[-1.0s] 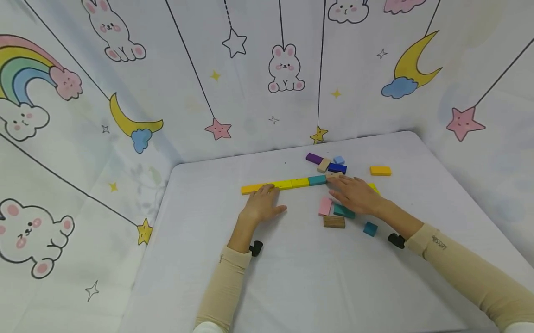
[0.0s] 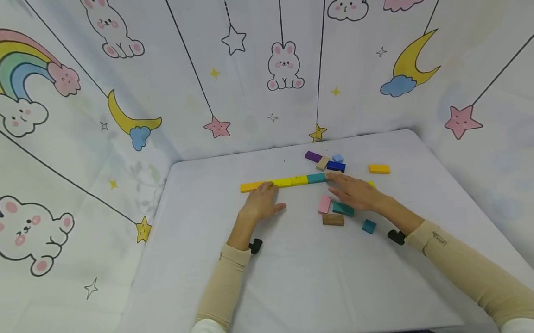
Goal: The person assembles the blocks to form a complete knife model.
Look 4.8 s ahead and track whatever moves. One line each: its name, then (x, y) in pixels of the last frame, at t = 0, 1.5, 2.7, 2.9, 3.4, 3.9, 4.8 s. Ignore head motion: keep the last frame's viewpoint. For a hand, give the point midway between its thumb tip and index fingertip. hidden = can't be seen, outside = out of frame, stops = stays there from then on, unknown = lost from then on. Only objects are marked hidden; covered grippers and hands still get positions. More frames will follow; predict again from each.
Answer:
pink rectangular block: (324, 204) (322, 204) (308, 202) (305, 201) (299, 198) (295, 196) (290, 193)
right hand: (331, 183) (330, 212) (314, 211) (310, 211) (303, 209) (298, 207) (292, 203)

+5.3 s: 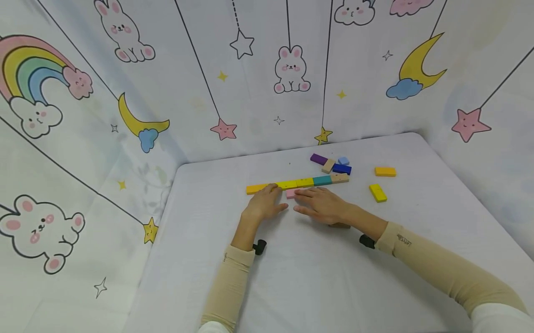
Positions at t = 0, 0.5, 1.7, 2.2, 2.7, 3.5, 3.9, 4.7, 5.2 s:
brown wooden block: (339, 222) (339, 222) (339, 222) (339, 222) (339, 222) (340, 222) (336, 219) (328, 212) (324, 205)
right hand: (297, 204) (296, 202) (309, 207) (323, 216) (336, 227) (340, 238) (335, 238) (329, 232) (325, 223)

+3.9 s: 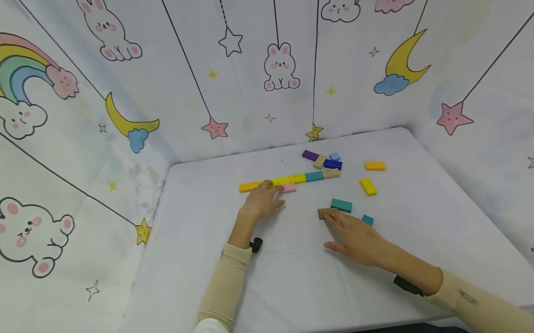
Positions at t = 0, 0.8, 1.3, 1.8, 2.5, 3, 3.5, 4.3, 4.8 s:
brown wooden block: (328, 214) (320, 207) (316, 200) (312, 196) (307, 190) (304, 186) stops
right hand: (327, 232) (321, 226) (317, 218) (311, 211) (307, 204) (304, 201) (304, 199) (304, 198) (327, 189)

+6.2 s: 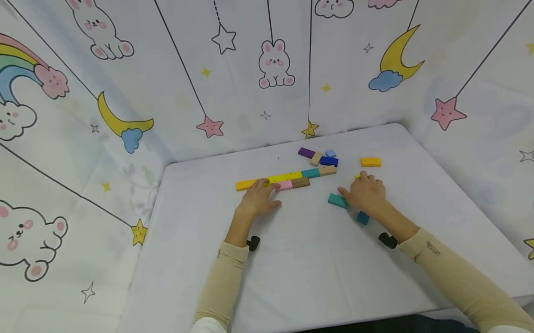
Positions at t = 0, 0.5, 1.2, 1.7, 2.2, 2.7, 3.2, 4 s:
yellow rectangular block: (360, 179) (353, 179) (344, 181) (335, 184) (326, 183) (321, 182) (318, 180) hidden
right hand: (352, 190) (348, 190) (339, 193) (328, 193) (322, 194) (318, 194) (315, 192) unknown

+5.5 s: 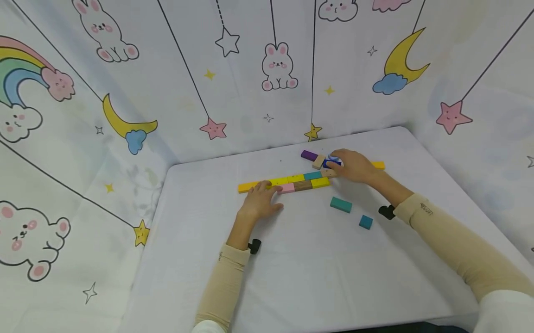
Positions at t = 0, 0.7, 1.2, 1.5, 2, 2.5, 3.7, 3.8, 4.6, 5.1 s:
small light blue cube: (331, 157) (332, 156) (339, 156) (343, 158) (347, 162) (348, 167) (345, 177) (344, 178) (338, 182) (334, 181)
right hand: (332, 160) (336, 161) (341, 162) (346, 163) (350, 166) (351, 171) unknown

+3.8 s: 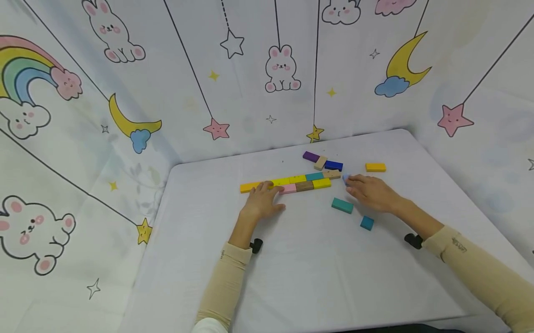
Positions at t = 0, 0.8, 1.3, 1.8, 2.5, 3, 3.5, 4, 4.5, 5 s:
small light blue cube: (346, 179) (340, 183) (336, 182) stops
teal rectangular block: (342, 205) (342, 205) (342, 205) (342, 205) (342, 205) (342, 205) (342, 205) (339, 204) (328, 201) (317, 200)
right hand: (350, 185) (343, 189) (340, 189) (338, 188) (337, 188) (337, 187) (342, 198) (337, 215) (326, 215) (316, 215)

